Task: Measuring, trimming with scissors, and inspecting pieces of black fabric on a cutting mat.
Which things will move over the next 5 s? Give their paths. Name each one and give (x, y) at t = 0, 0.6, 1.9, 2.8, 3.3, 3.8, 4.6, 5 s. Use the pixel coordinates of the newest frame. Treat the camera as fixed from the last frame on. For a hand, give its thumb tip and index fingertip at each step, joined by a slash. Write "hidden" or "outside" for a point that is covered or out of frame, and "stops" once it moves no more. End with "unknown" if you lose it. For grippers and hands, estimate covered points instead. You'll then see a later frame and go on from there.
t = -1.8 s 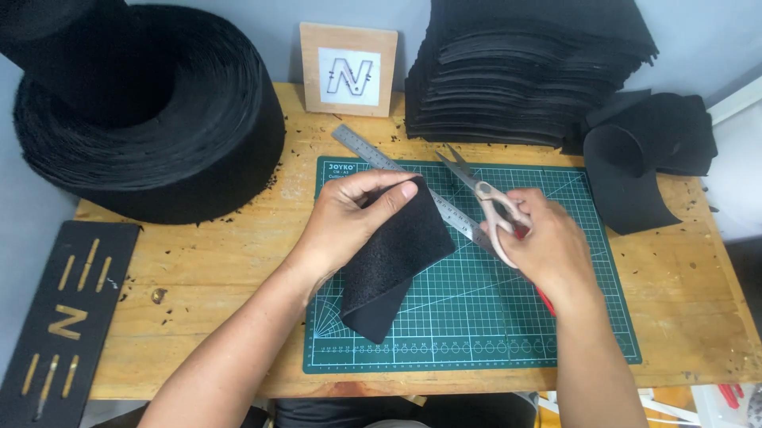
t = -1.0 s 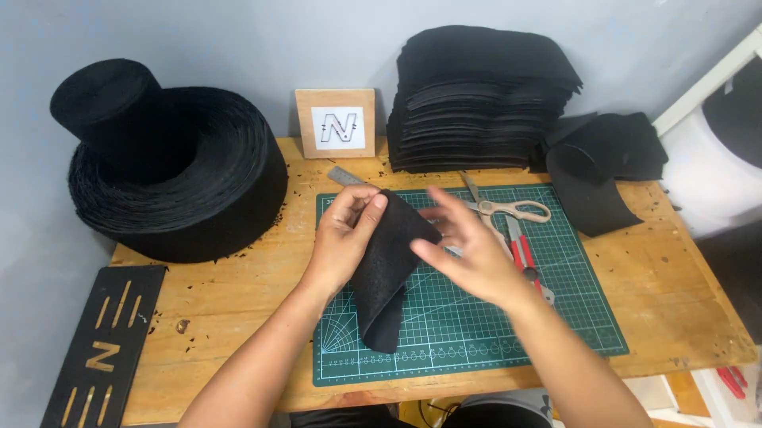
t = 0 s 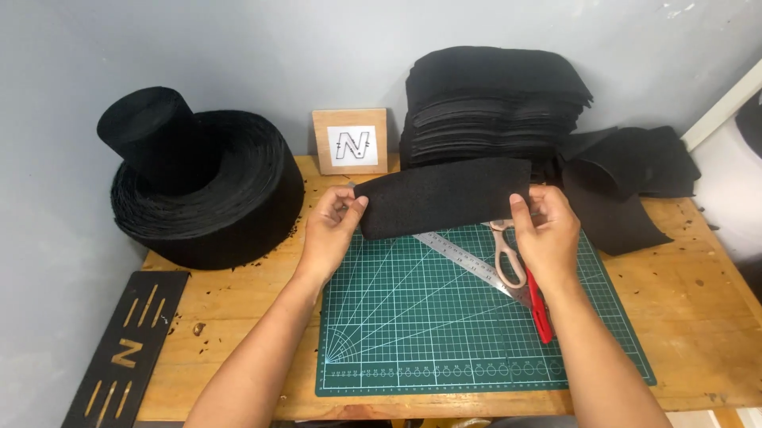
plain black fabric piece: (443, 196) (446, 195) (476, 141) (496, 66) (496, 70) (498, 73) stops
black fabric piece with small tab: (613, 184) (613, 184) (613, 184) (613, 184) (613, 184) (613, 184) (611, 181) (600, 170)
left hand: (361, 201)/(358, 197) (382, 214)/(370, 202) (384, 155)/(381, 156) (429, 57)/(422, 49) (478, 107)/(476, 70) (480, 109)/(473, 72) (465, 244)/(464, 204) (472, 158)/(485, 98)
right hand: (517, 198)/(521, 196) (526, 199)/(527, 196) (568, 147)/(568, 132) (580, 73)/(577, 72) (526, 90)/(524, 68) (515, 105)/(528, 72) (621, 189)/(646, 179) (602, 195)/(606, 180)

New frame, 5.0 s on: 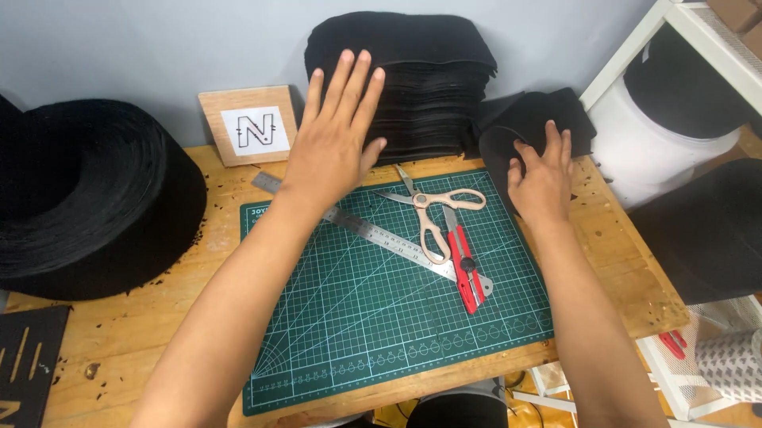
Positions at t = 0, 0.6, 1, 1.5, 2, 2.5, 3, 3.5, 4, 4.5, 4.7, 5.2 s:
black fabric piece with small tab: (514, 137) (552, 128) (538, 145) (535, 177) (472, 209) (420, 302) (402, 325) (382, 299) (378, 297) (386, 296) (383, 300) (383, 317)
red utility knife: (464, 262) (464, 262) (464, 262) (464, 262) (464, 262) (464, 262) (450, 243) (484, 204) stops
left hand: (382, 140)/(385, 73) (461, 186)/(454, 137) (521, 193)/(476, 136) (481, 201)/(477, 194) (435, 209)/(434, 202) (367, 296)/(374, 282) (342, 309)/(346, 294) (328, 287)/(327, 271) (297, 306)/(292, 260) (301, 361)/(314, 331) (292, 363)/(304, 330) (279, 404)/(285, 353)
right hand: (515, 164)/(518, 148) (545, 149)/(567, 131) (553, 166)/(571, 129) (560, 150)/(576, 140) (579, 177)/(567, 182) (556, 273)/(545, 274) (444, 265)/(439, 234) (437, 259)/(426, 226) (430, 297)/(423, 256) (394, 332)/(371, 297) (383, 351)/(362, 316) (400, 365)/(384, 329)

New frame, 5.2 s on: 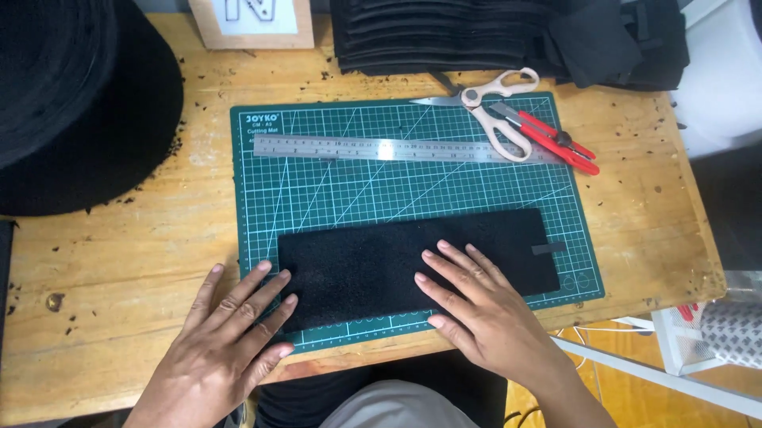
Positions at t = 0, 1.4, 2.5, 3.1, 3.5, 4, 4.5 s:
black fabric piece with small tab: (417, 267) (386, 277) (376, 282) (374, 280) (375, 277) (381, 278) (383, 280)
left hand: (290, 352)/(296, 298) (228, 353)/(256, 330) (238, 366)/(256, 347) (232, 364)/(253, 346) (237, 364)/(254, 339) (233, 364)/(267, 337) (248, 374)/(272, 341)
right hand: (429, 319)/(413, 278) (406, 309)/(363, 313) (400, 312)/(357, 318) (398, 315)/(358, 318) (423, 312)/(391, 306) (465, 301)/(434, 290) (465, 299)/(437, 289)

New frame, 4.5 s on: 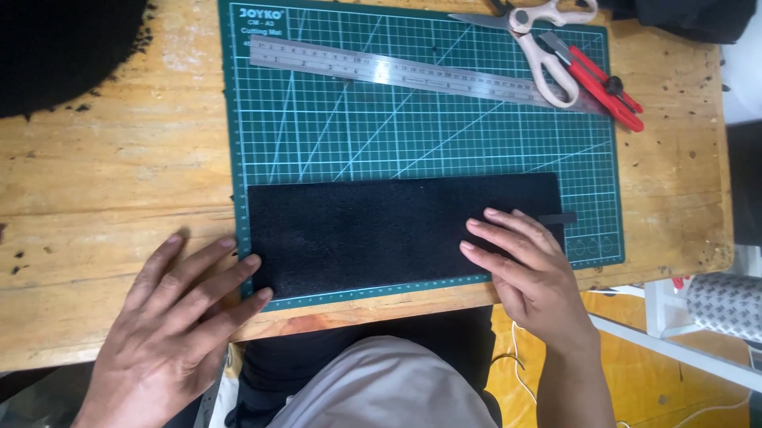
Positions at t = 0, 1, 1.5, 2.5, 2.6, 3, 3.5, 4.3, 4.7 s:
left hand: (247, 331)/(275, 296) (239, 312)/(260, 273) (245, 301)/(263, 287) (236, 293)/(270, 275) (236, 293)/(268, 274) (236, 292)/(267, 275) (237, 293)/(266, 275) (241, 303)/(266, 281) (255, 311)/(261, 284)

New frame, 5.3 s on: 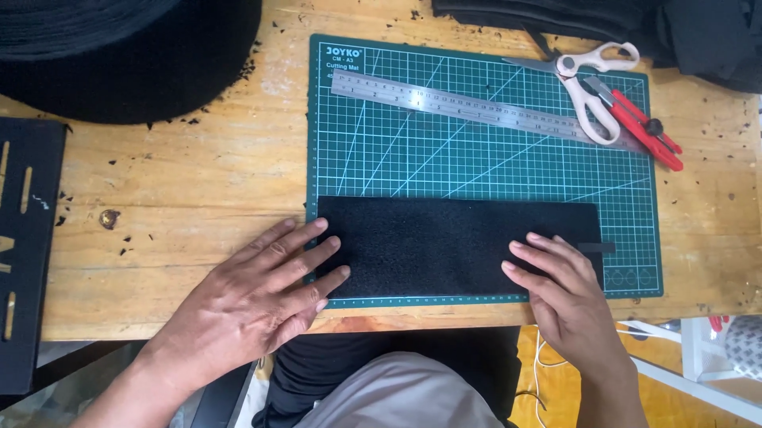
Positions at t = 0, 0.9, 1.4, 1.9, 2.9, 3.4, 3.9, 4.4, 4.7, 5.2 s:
black fabric piece with small tab: (460, 248) (465, 250) (470, 246) (477, 208) (495, 187) stops
red utility knife: (639, 125) (639, 125) (639, 125) (639, 125) (639, 125) (639, 125) (639, 125) (639, 125) (643, 122) (660, 124)
left hand: (324, 303)/(351, 275) (344, 314)/(352, 274) (368, 310)/(371, 247) (379, 269)/(379, 225) (410, 247)/(445, 229) (427, 279)/(413, 267) (424, 237)/(430, 200) (426, 274)/(424, 197) stops
right hand: (529, 286)/(502, 267) (532, 287)/(506, 267) (521, 289)/(508, 265) (529, 252)/(521, 229) (565, 232)/(558, 219) (556, 236)/(558, 224) (566, 222)/(568, 195) (635, 179)/(649, 143) (664, 153)/(678, 117) (668, 146)/(675, 120)

